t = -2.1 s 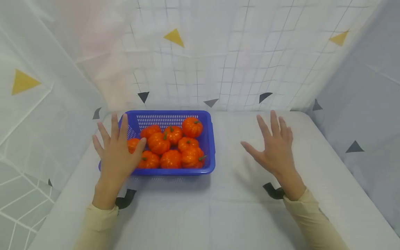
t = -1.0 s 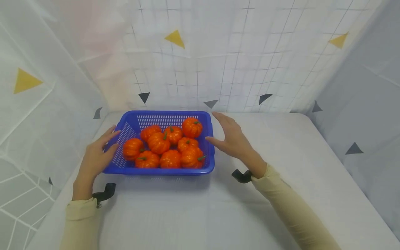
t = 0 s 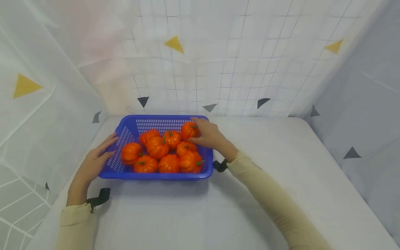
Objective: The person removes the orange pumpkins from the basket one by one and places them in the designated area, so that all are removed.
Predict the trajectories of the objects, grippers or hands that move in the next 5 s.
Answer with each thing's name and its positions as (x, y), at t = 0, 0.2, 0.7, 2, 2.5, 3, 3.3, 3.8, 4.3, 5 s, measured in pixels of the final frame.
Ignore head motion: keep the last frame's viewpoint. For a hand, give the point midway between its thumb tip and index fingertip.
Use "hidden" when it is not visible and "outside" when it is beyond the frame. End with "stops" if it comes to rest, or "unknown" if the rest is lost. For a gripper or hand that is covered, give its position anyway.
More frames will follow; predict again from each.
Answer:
small orange pumpkin: (190, 131) (189, 130) (189, 131) (195, 125) (211, 121) (223, 124) (227, 128) (227, 133) (225, 137) (226, 136)
right hand: (194, 129) (191, 130) (192, 131) (195, 124) (210, 119) (224, 121) (228, 125) (229, 132) stops

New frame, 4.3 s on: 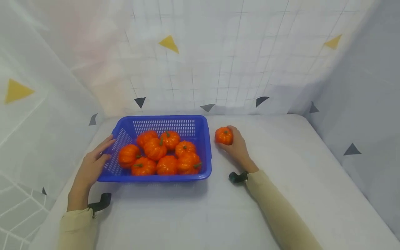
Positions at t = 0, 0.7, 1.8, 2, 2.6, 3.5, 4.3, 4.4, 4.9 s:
small orange pumpkin: (189, 164) (189, 164) (189, 164) (187, 164) (187, 162) (186, 159) (186, 156) (187, 155) (202, 139)
right hand: (227, 134) (229, 132) (191, 154) (190, 161) (190, 162) (186, 158) (188, 157) (190, 154) (206, 138)

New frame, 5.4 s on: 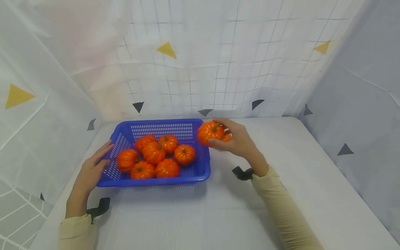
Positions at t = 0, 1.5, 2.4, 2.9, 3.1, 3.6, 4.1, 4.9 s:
small orange pumpkin: (211, 134) (240, 125) (244, 134) (244, 135) stops
right hand: (215, 131) (244, 122) (248, 131) (248, 133) (248, 134) (248, 134) (234, 122) (186, 142)

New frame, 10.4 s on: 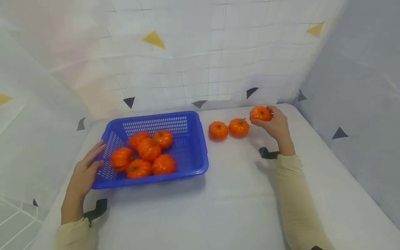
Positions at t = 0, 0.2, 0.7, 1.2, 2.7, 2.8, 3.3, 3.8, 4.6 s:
small orange pumpkin: (261, 115) (260, 117) (259, 120) (258, 124) stops
right hand: (265, 113) (265, 115) (265, 118) (263, 122) (264, 118) (263, 116) (220, 110) (175, 143) (163, 163)

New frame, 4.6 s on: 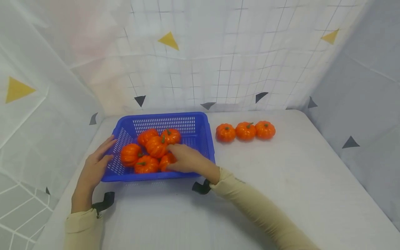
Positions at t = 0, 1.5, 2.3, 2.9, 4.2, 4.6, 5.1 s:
small orange pumpkin: (168, 162) (174, 157) (173, 154) (177, 149) (211, 141) (223, 142) (229, 146)
right hand: (170, 161) (177, 155) (174, 153) (178, 149) (212, 140) (224, 140) (231, 146)

